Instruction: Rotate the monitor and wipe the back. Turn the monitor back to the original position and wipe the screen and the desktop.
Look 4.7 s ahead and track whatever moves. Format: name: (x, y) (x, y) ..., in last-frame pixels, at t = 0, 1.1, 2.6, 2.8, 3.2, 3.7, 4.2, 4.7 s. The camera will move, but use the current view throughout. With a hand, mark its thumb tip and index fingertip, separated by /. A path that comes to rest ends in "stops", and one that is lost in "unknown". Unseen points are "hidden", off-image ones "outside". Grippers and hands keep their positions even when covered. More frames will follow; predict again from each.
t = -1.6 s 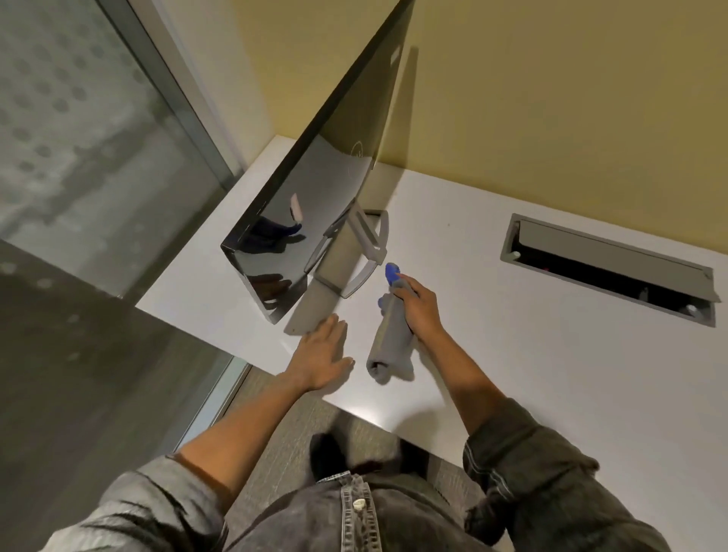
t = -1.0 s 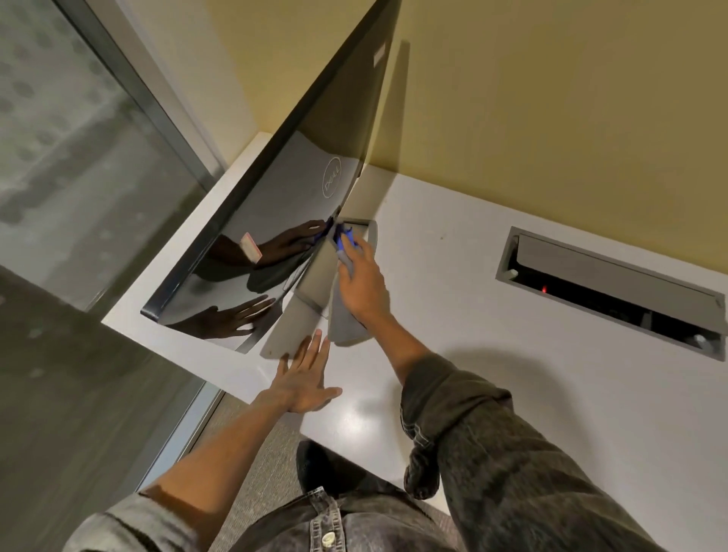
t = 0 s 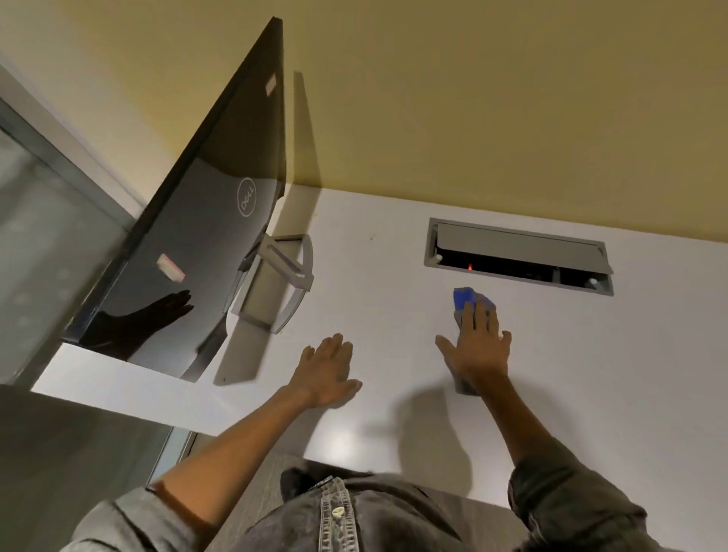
black Dell monitor: (205, 228) (205, 228) (218, 229) (237, 223) (295, 212) (331, 187) (334, 186) (326, 181)
gray and blue cloth: (471, 332) (477, 348) stops
left hand: (359, 378)/(348, 344) (310, 360)/(331, 291) (139, 243)/(196, 187) (182, 235)/(233, 173) (263, 203)/(307, 137) (325, 165)/(360, 90) (339, 168)/(362, 87) (297, 299)/(307, 265)
right hand: (441, 334)/(468, 306) (272, 356)/(312, 301) (10, 357)/(166, 349) (83, 342)/(230, 337) (247, 307)/(368, 292) (384, 244)/(479, 197) (420, 222)/(495, 171) (320, 315)/(357, 286)

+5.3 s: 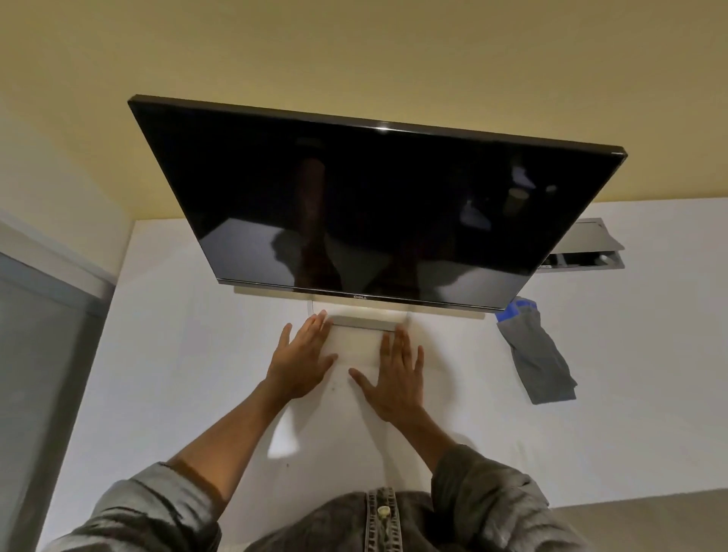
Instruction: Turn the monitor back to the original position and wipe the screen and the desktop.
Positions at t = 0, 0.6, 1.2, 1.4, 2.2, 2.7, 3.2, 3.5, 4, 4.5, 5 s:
black Dell monitor: (370, 216) (363, 212) (346, 196) stops
gray and blue cloth: (536, 353) (536, 353) (536, 353) (536, 353) (531, 349) (514, 338) (507, 329) (499, 306) (497, 314) (490, 316) (467, 318)
left hand: (337, 353)/(327, 322) (337, 352)/(324, 316) (346, 336)/(327, 305) (352, 344)/(332, 309) (355, 389)/(332, 349) (356, 390)/(333, 349) (338, 372)/(313, 337) (294, 339)/(259, 315) (266, 313)/(210, 291) (355, 342)/(336, 308) (354, 339)/(335, 302)
right hand: (351, 367)/(389, 330) (357, 364)/(395, 323) (362, 346)/(390, 303) (398, 329)/(416, 295) (509, 340)/(513, 315) (528, 298)/(506, 304) (506, 290)/(510, 278) (484, 291)/(513, 264) (486, 295)/(494, 276) (479, 299)/(492, 279) (452, 299)/(469, 277)

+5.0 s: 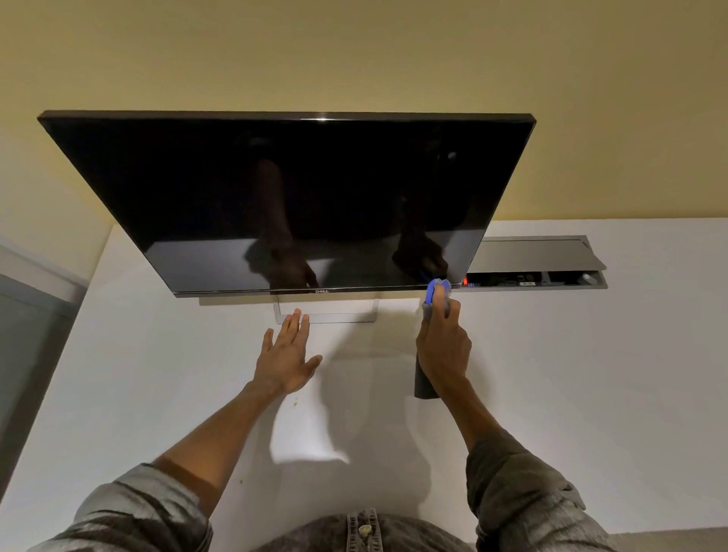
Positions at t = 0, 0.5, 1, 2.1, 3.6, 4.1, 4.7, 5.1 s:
gray and blue cloth: (432, 337) (449, 334) (423, 341) (462, 337) (461, 342) (457, 331) (466, 341) (479, 332)
right hand: (420, 316)/(438, 294) (439, 316)/(454, 295) (407, 316)/(419, 291) (447, 318)/(450, 288) (448, 309)/(456, 294) (450, 311)/(444, 277) (458, 315)/(466, 284) (462, 318)/(464, 279)

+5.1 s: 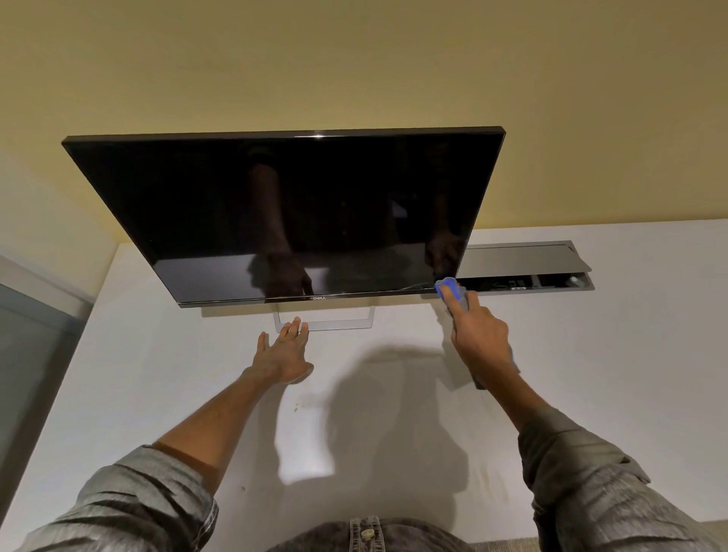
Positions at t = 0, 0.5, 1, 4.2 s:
gray and blue cloth: (469, 330) (451, 340) (415, 342) (352, 332)
left hand: (312, 362)/(304, 322) (313, 364)/(304, 322) (312, 363)/(304, 322) (313, 386)/(302, 324)
right hand: (454, 320)/(454, 282) (445, 309)/(453, 288) (404, 314)/(405, 290) (331, 342)/(315, 303)

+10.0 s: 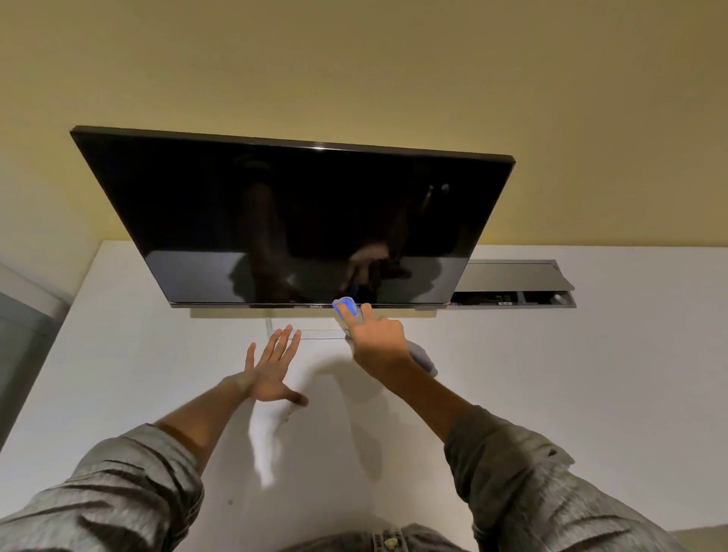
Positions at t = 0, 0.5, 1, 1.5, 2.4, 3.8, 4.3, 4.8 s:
gray and blue cloth: (384, 338) (451, 345) (478, 353) (464, 359) (121, 163) (239, 307) (296, 309) (462, 327)
left hand: (312, 402)/(295, 330) (308, 403)/(294, 334) (309, 399)/(295, 333) (289, 391)/(276, 344) (277, 381)/(258, 335) (284, 375)/(268, 334) (280, 378)/(267, 333) (287, 378)/(260, 332)
right hand: (356, 334)/(346, 297) (427, 337)/(417, 299) (455, 337)/(452, 299) (450, 334)/(453, 300) (117, 185)/(78, 146) (229, 331)/(193, 309) (293, 327)/(253, 308) (460, 363)/(425, 324)

